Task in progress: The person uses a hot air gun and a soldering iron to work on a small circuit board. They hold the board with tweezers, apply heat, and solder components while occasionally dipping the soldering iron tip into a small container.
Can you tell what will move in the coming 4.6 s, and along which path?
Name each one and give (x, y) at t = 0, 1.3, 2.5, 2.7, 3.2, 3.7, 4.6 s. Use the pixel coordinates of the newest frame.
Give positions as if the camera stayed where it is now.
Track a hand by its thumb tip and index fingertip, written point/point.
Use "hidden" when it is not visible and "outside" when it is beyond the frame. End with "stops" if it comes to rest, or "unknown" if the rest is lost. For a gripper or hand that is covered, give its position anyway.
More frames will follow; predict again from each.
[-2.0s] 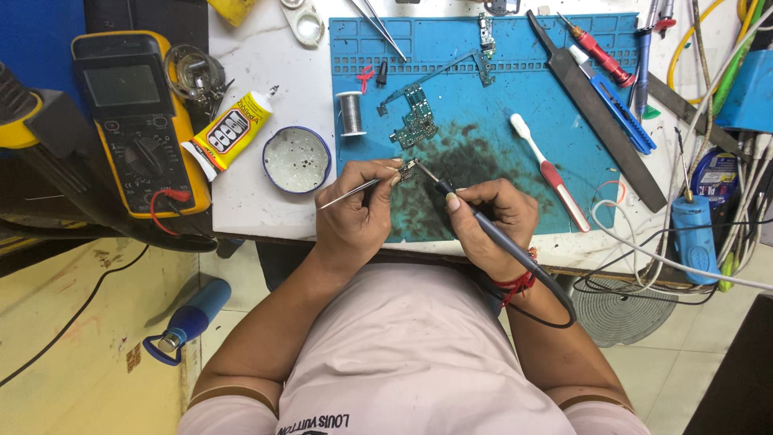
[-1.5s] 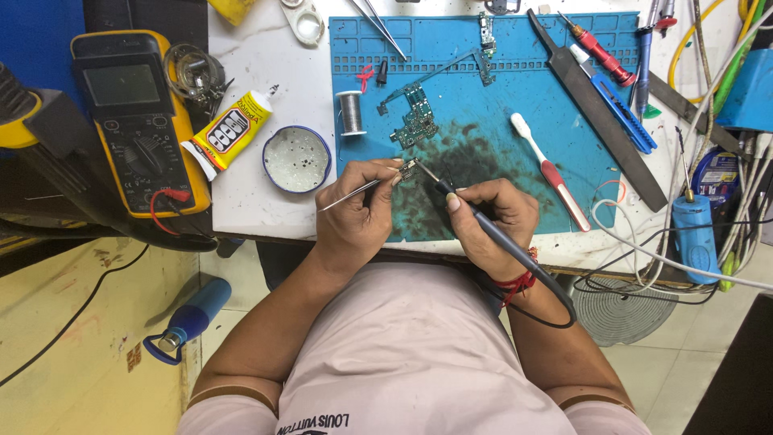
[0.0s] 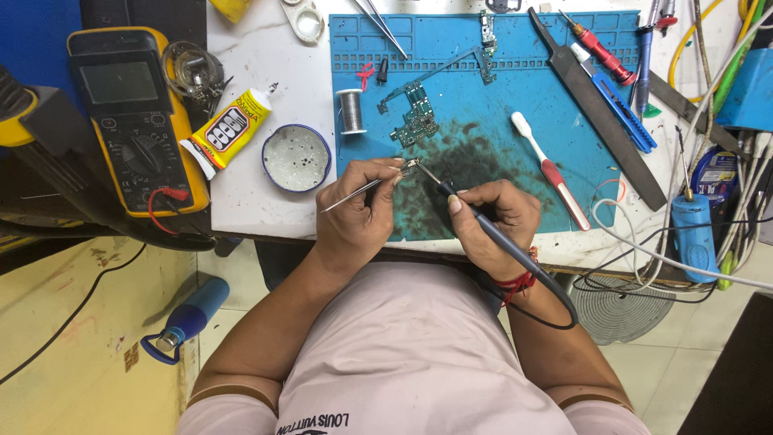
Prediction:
grey-blue soldering iron: (488, 226) (485, 223) (493, 225) (485, 232) (476, 241) stops
metal tweezers: (361, 190) (362, 188) (346, 171) (345, 177) (349, 189) stops
left hand: (396, 173)/(386, 173) (398, 172)/(387, 170) (385, 163)/(375, 159) (386, 169)/(378, 165) (389, 174)/(380, 174) stops
right hand: (455, 199)/(464, 199) (454, 195)/(462, 195) (456, 185)/(464, 178) (448, 196)/(460, 192) (438, 206)/(450, 203) stops

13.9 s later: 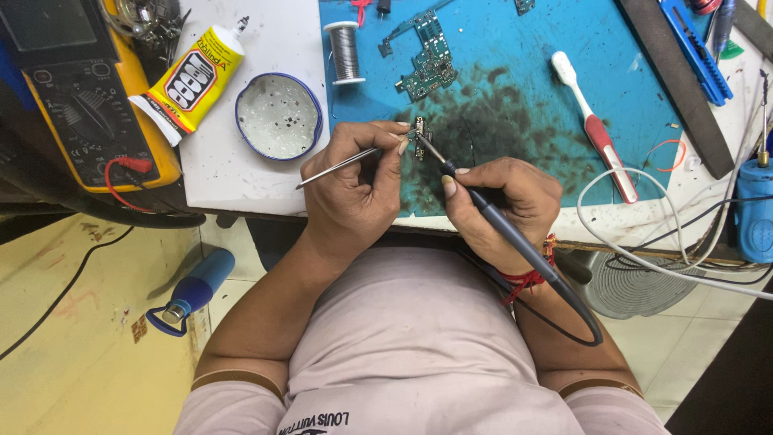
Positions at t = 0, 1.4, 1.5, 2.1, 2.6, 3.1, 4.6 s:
grey-blue soldering iron: (496, 217) (495, 218) (495, 218) (501, 217) (479, 190) (464, 179) (474, 191)
metal tweezers: (353, 160) (351, 160) (351, 159) (353, 157) (332, 138) (321, 131) (372, 160)
small circuit board: (418, 137) (418, 137) (418, 137) (418, 135) (422, 130) hidden (440, 153)
left hand: (401, 138)/(388, 139) (399, 140)/(385, 139) (399, 139)/(386, 139) (398, 136)/(385, 136) (382, 126)/(363, 115) (375, 121)/(354, 109) (419, 153)/(413, 150)
right hand: (451, 178)/(463, 176) (450, 178)/(463, 176) (449, 177)/(462, 176) (458, 176)/(468, 171) (431, 155)/(464, 115) (445, 136)/(453, 115) (438, 167)/(461, 135)

